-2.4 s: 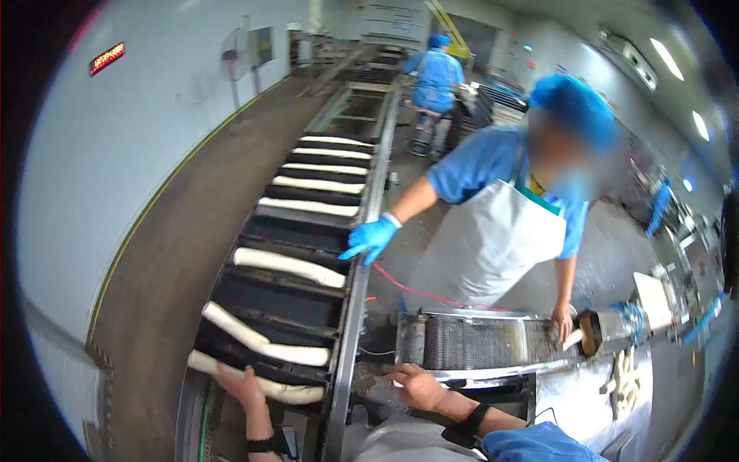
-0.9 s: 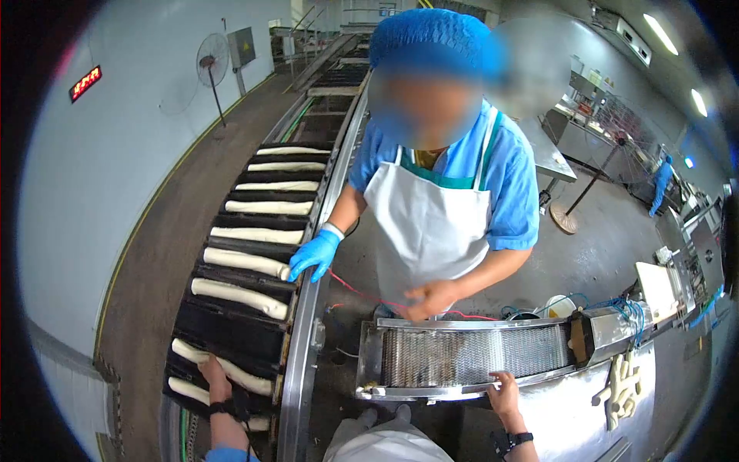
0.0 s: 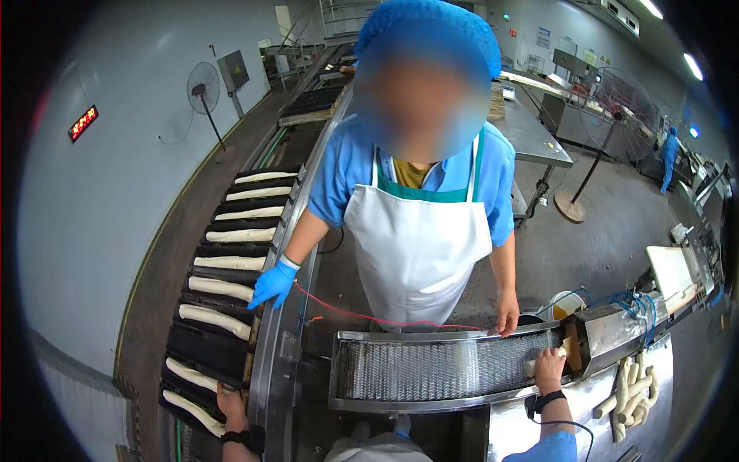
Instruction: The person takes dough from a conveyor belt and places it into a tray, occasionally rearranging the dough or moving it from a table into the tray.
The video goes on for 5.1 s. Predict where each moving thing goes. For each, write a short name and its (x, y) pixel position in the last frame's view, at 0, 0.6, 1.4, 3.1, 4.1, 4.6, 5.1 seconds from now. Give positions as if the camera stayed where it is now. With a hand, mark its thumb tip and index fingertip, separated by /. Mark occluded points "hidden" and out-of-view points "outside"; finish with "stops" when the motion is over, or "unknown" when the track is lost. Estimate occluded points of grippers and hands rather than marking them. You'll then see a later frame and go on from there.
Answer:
long dough log: (552, 358) (324, 392) (218, 351) hidden hidden hidden hidden
left hand: (234, 391)/(219, 383) (238, 390)/(218, 387) (212, 337)/(207, 344) unknown
right hand: (537, 370)/(539, 358) (370, 397)/(391, 336) outside unknown

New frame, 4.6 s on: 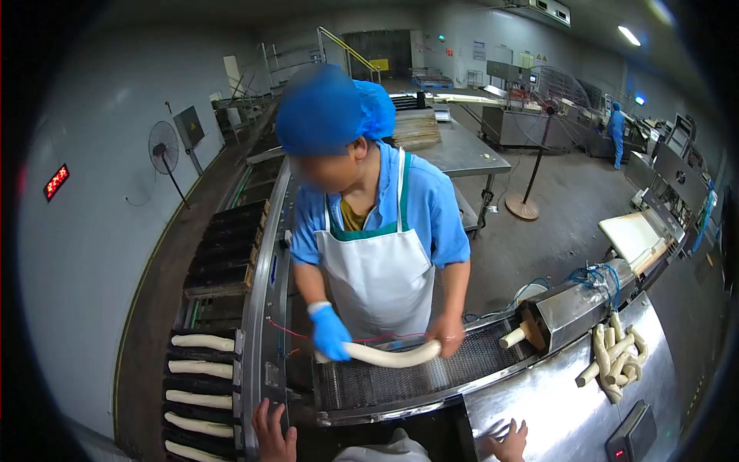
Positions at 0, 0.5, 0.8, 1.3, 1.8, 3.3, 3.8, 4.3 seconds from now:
long dough log: (514, 337) (514, 337) (514, 337) (514, 337) (514, 337) (382, 366) (313, 332) (213, 372)
black slotted baking tray: (227, 247) (227, 247) (227, 247) (227, 247) (227, 247) (196, 410) (191, 407) (223, 384)
left hand: (295, 431)/(281, 410) outside/(337, 457) outside/(314, 455) (262, 404)/(247, 390) (247, 400)/(228, 395) (247, 409)/(223, 418) (246, 407)/(223, 418) (243, 398)/(226, 411)
right hand: (487, 442)/(512, 421) (491, 395)/(511, 379) (486, 406)/(506, 390) (476, 414)/(498, 399) (475, 415)/(498, 401) (335, 398)/(333, 391) (262, 365)/(269, 354) (352, 388)/(350, 365)

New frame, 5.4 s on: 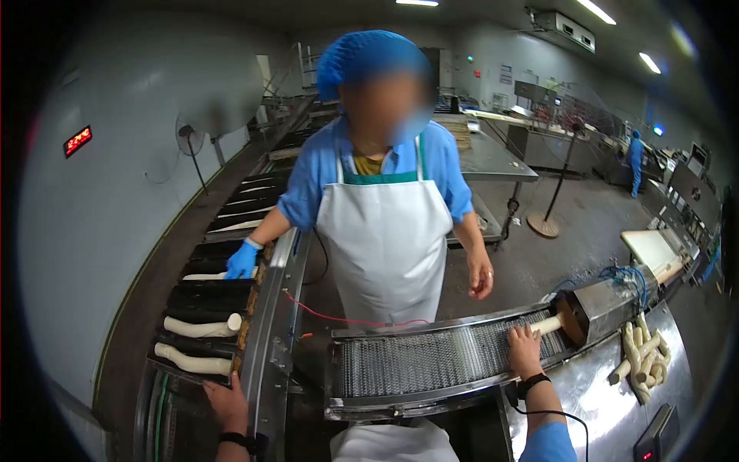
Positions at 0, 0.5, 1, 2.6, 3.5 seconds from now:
long dough log: (202, 329) (202, 329) (202, 329) (183, 386) (163, 431)
long dough log: (543, 328) (513, 319) (238, 274) (198, 357) (178, 401)
black slotted baking tray: (210, 303) (197, 310) (203, 307) (195, 357) (195, 357)
left hand: (233, 374)/(202, 382) (228, 374)/(195, 387) (229, 375)/(195, 387) (211, 381)/(194, 368) (194, 400)/(180, 393)
right hand: (516, 341)/(515, 332) (506, 333)/(507, 319) (351, 297)/(350, 254) (540, 441)/(557, 426) (541, 435)/(556, 418)

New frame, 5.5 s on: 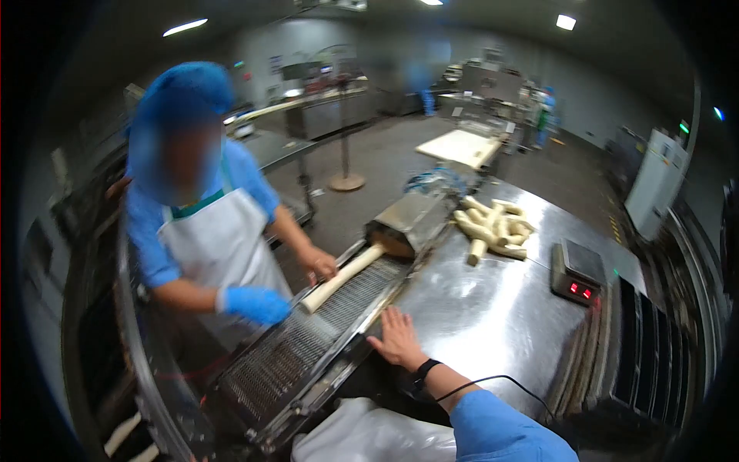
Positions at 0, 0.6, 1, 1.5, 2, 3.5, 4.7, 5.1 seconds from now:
black slotted baking tray: hidden (95, 405) (95, 405) (107, 413) (104, 437) hidden hidden (91, 417)
left hand: outside/(203, 457) outside/(206, 459) (184, 456)/(166, 443) (169, 451)/outside (171, 460)/outside (169, 461)/outside (173, 457)/outside (181, 459)/outside
right hand: (369, 337)/(385, 310) (359, 337)/(379, 309) (361, 337)/(381, 309) (360, 337)/(382, 308) (351, 320)/(357, 294) (185, 377)/(175, 337) (374, 336)/(381, 308) (387, 356)/(389, 317)

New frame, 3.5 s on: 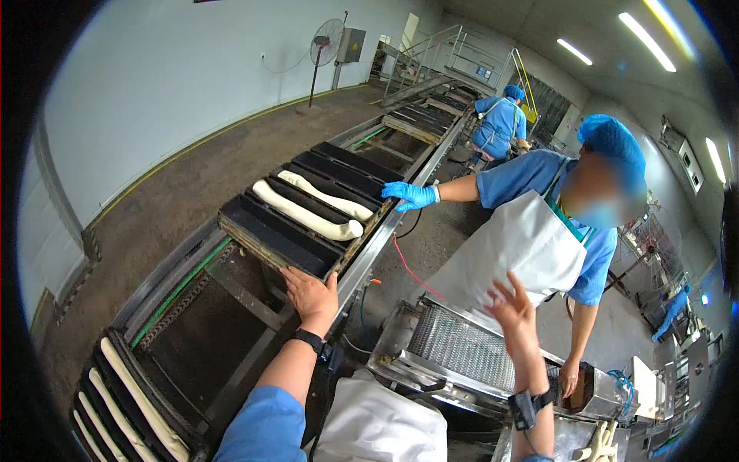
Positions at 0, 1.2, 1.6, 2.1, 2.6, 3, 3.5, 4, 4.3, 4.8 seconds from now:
black slotted baking tray: (314, 208) (366, 202) (393, 193) (388, 188) (399, 185) (412, 191) (393, 229) (401, 223) (397, 222) (393, 219)
left hand: (331, 274)/(286, 268) (340, 278)/(292, 268) (339, 286)/(296, 269) (317, 291)/(280, 285) (316, 286)/(282, 269) (333, 282)/(287, 267) (328, 282)/(278, 271) (331, 282)/(284, 264) (325, 281)/(283, 266) (320, 279)/(283, 264)
right hand: (496, 304)/(509, 276) (516, 416)/(540, 410) (503, 433)/(536, 420) unknown

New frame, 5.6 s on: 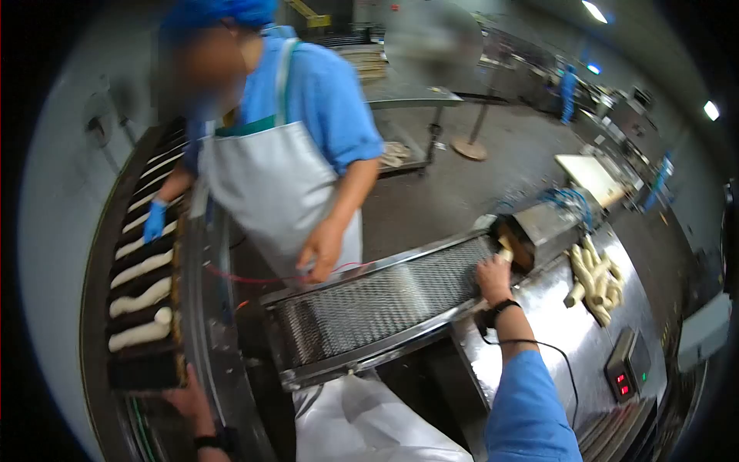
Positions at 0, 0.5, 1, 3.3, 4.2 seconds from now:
long dough log: (505, 253) (380, 296) (112, 404) hidden hidden
black slotted baking tray: (144, 304) (129, 324) (122, 333) hidden hidden
left hand: (188, 366)/(166, 379) (189, 370)/(159, 393) (190, 373)/(159, 397) (223, 408)/(206, 388) (228, 405)/(219, 387)
right hand: (483, 275)/(482, 270) (397, 262)/(401, 243) (164, 393)/(152, 357) (477, 402)/(473, 402) (432, 308)/(449, 291)

